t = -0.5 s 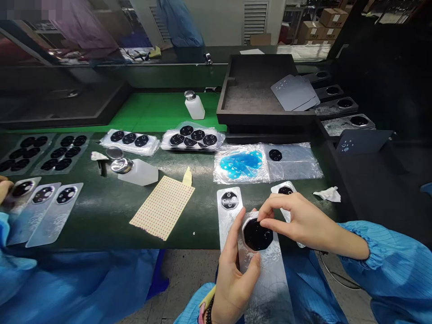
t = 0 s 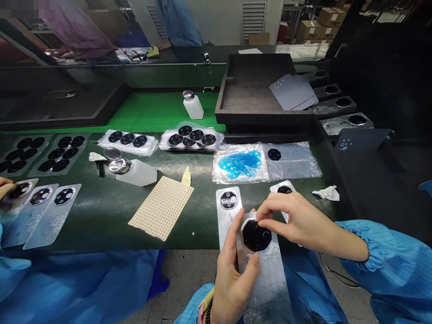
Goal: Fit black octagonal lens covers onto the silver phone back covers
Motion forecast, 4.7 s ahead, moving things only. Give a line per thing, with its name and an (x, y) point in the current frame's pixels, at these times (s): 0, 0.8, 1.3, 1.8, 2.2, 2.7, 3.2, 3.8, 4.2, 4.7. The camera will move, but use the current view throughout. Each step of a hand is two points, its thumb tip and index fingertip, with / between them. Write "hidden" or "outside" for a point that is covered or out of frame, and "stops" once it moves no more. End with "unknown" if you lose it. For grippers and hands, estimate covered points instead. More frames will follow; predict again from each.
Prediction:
silver phone back cover: (263, 274) (262, 275) (263, 276) (263, 276) (264, 277) (266, 276) (270, 272) (275, 274) (276, 279) (275, 282)
black octagonal lens cover: (257, 235) (255, 236) (257, 238) (258, 240) (258, 241) (260, 242) (264, 240) (274, 246) (277, 252) (276, 255)
left hand: (254, 246)/(240, 211) (253, 247)/(239, 215) (257, 249)/(243, 214) (259, 253)/(244, 217) (259, 253)/(244, 217) (258, 252)/(249, 223) (267, 251)/(247, 214) (274, 258)/(263, 220) (278, 264)/(268, 221) (275, 268)/(266, 223)
right hand: (257, 221)/(256, 226) (255, 221)/(257, 230) (264, 225)/(258, 234) (271, 228)/(259, 236) (273, 230)/(259, 236) (280, 244)/(263, 242) (281, 225)/(292, 247) (280, 228)/(290, 242) (279, 240)/(298, 250) (280, 241)/(303, 253)

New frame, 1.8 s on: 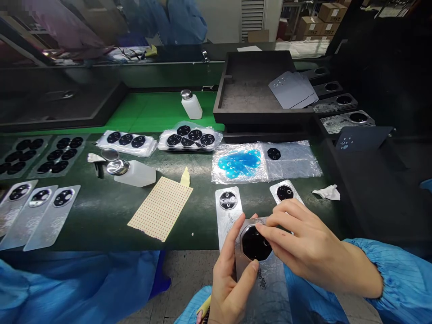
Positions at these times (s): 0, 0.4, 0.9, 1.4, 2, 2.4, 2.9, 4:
silver phone back cover: (263, 279) (263, 280) (265, 278) (269, 275) (274, 277) (274, 282) stops
black octagonal lens cover: (257, 242) (257, 243) (259, 244) (264, 242) (273, 248) (277, 254) stops
left hand: (258, 255)/(243, 218) (258, 255)/(243, 218) (258, 254)/(248, 224) (266, 253)/(246, 215) (274, 260)/(262, 222) (278, 267)/(267, 222) stops
right hand: (270, 229)/(258, 237) (272, 231)/(258, 238) (279, 246)/(262, 244) (280, 227)/(292, 249) (279, 230)/(289, 243) (278, 242)/(298, 251) (279, 243)/(303, 254) (275, 236)/(310, 245)

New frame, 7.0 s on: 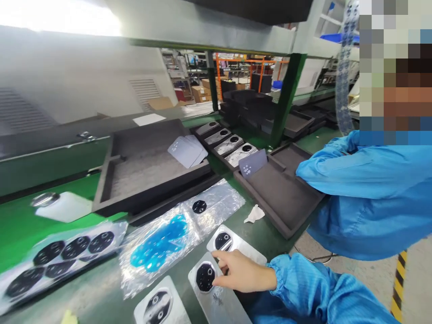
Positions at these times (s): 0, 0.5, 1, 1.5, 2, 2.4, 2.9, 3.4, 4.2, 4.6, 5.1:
silver phone back cover: (217, 297) (215, 306) (209, 309) stops
silver phone back cover: (166, 317) (166, 317) outside outside hidden hidden hidden hidden outside outside outside
black octagonal lens cover: (199, 206) (199, 206) (199, 206) (199, 209) (200, 207) (189, 225) (171, 305) (173, 302) (185, 275) (184, 277) (184, 304)
right hand: (212, 290)/(205, 270) (223, 282)/(206, 266) (214, 224)/(205, 221) (199, 214)/(193, 206) (200, 212)/(194, 206) (192, 232)/(175, 219) (192, 297)/(144, 321) (182, 291)/(178, 285) (178, 265)/(183, 262) (178, 266)/(183, 264) (181, 280)/(187, 285)

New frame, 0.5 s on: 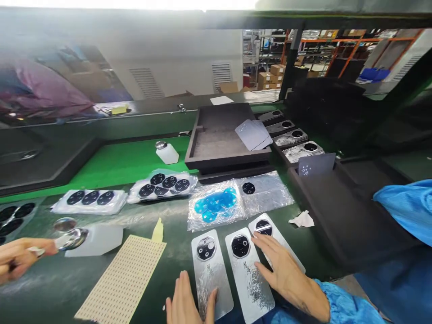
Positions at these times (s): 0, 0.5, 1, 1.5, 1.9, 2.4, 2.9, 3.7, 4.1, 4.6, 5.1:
silver phone back cover: (249, 274) (230, 237) stops
silver phone back cover: (211, 274) (211, 273) (200, 272) (201, 290) (224, 285) (237, 302) (240, 302) (247, 307) (247, 308) (249, 305) (251, 304)
black octagonal lens cover: (248, 188) (248, 188) (247, 188) (248, 187) (243, 198) (233, 254) (231, 253) (247, 239) (247, 240) (242, 260) (244, 260)
right hand: (257, 260)/(244, 238) (260, 207)/(252, 201) (246, 192)/(243, 183) (248, 191)/(243, 183) (244, 205)/(234, 188) (246, 258)/(217, 254) (240, 248)/(238, 242) (246, 228)/(245, 227) (246, 229)/(245, 229) (244, 241)/(244, 247) (242, 247)/(241, 254)

